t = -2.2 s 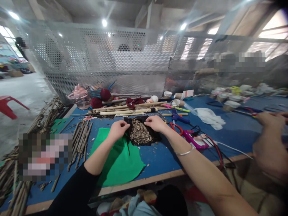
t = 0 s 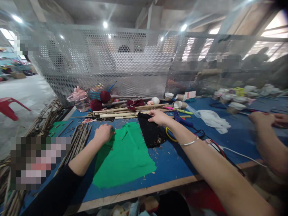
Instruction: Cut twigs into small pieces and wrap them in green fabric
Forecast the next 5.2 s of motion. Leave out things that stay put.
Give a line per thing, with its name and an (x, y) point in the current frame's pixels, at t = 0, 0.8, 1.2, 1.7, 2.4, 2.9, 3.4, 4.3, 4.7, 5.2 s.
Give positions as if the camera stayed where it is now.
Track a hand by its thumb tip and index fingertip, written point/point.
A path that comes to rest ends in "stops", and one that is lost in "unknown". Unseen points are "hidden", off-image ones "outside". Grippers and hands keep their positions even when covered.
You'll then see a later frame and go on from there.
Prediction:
black fabric piece: (152, 130) (147, 132) (146, 132) (147, 133) (148, 131) (146, 131) (145, 132) stops
green fabric sheet: (124, 154) (117, 155) stops
pile of chopped twig bits: hidden (149, 141) (149, 140) (149, 138) (144, 134) (139, 133) (142, 129) (149, 129) (149, 129) (140, 130)
left hand: (115, 132)/(113, 129) (119, 133)/(116, 131) (131, 127)/(131, 124) (142, 134)/(140, 128) (135, 131)/(137, 128) (125, 133)/(127, 129) (123, 136)/(124, 136) (118, 140)/(110, 132) (116, 138)/(109, 130) (122, 141)/(116, 128)
right hand: (149, 121)/(148, 118) (122, 190)/(119, 163) (144, 140)/(142, 138) (147, 125)/(148, 126) (144, 137)/(143, 130) (143, 132)/(143, 129) (134, 136)/(140, 121) (116, 128)/(117, 125) (116, 125)/(121, 119) (134, 137)/(140, 124)

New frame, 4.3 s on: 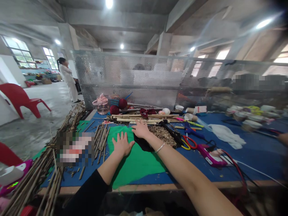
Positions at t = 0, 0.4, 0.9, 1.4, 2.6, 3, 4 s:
pile of chopped twig bits: (161, 135) (161, 135) (153, 134) (152, 136) (159, 137) (161, 136) (155, 136)
left hand: (134, 140)/(126, 133) (132, 138)/(125, 131) (137, 142)/(132, 130) (152, 155)/(147, 142) stops
right hand: (132, 130)/(132, 128) (131, 128)/(136, 124) (149, 139)/(153, 129) (150, 136)/(152, 130) (177, 131)/(181, 130) (144, 134)/(144, 131) (155, 135)/(155, 129)

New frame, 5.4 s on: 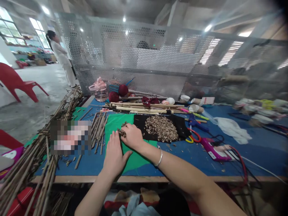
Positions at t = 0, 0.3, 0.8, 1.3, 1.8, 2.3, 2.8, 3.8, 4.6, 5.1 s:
handful of chopped twig bits: (122, 131) (122, 133) (135, 132) stops
right hand: (121, 135)/(122, 132) (119, 141)/(119, 128) (135, 129)/(135, 120) (167, 115)/(164, 117) (165, 116)/(159, 114) (165, 116)/(161, 113) (179, 138)/(174, 131) (160, 125)/(159, 121) (166, 125)/(159, 118) (163, 123)/(155, 120)

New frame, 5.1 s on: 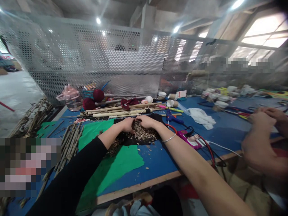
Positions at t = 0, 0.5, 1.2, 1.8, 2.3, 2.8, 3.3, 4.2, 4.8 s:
handful of chopped twig bits: (110, 146) (110, 146) (110, 146) (110, 146) (100, 151) (103, 149) (111, 149) stops
left hand: (134, 135)/(137, 122) (135, 138)/(136, 123) (136, 129)/(136, 125) (104, 146)/(105, 139) (96, 152)/(100, 134) (100, 138)/(98, 131) (124, 135)/(125, 130) (121, 127)/(126, 123) (122, 128)/(125, 122)
right hand: (142, 124)/(135, 123) (145, 140)/(143, 120) (138, 129)/(135, 124) (105, 145)/(104, 141) (111, 149)/(103, 131) (102, 142)/(103, 132) (148, 121)/(147, 122) (137, 124)/(134, 123) (132, 134)/(133, 132)

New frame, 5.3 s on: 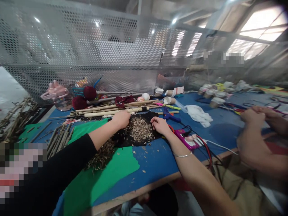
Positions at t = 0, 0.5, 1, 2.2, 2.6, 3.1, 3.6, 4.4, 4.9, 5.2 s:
pile of chopped twig bits: (140, 130) (138, 124) (139, 124) (139, 133) (138, 134) (142, 128) (138, 129) (135, 130) stops
left hand: (128, 120)/(129, 119) (150, 137)/(150, 136) (153, 147)/(150, 143) (134, 130)/(135, 126) (122, 131)/(123, 124) (123, 131)/(122, 125) unknown
right hand: (154, 124)/(151, 123) (155, 125)/(151, 124) (155, 125)/(150, 125) (141, 127)/(135, 124) (127, 131)/(126, 127) (127, 136)/(127, 132) (145, 119)/(145, 115) (143, 118)/(143, 114) (144, 119)/(143, 117) (144, 120)/(142, 118)

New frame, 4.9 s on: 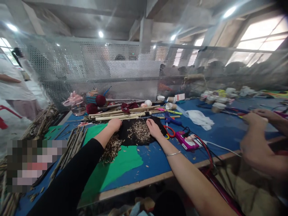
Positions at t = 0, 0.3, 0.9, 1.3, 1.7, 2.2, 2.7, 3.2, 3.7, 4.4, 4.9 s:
pile of chopped twig bits: (140, 131) (140, 131) (140, 131) (146, 129) (146, 132) (148, 132) (141, 131) stops
left hand: (119, 127)/(120, 127) (109, 130)/(109, 130) (115, 127)/(113, 125) (151, 130)/(145, 123) (148, 127)/(145, 126) (148, 128)/(145, 128) (139, 116)/(138, 123) (106, 131)/(107, 136) (106, 134)/(109, 133) (99, 136)/(96, 124) (100, 135)/(100, 125)
right hand: (147, 121)/(146, 120) (146, 122)/(145, 121) (147, 122)/(145, 122) (163, 116)/(154, 117) (159, 116)/(153, 118) (158, 117)/(152, 119) (155, 117)/(150, 120) (140, 125)/(138, 123) (119, 132)/(113, 132) (126, 141)/(127, 142) (130, 137)/(127, 138)

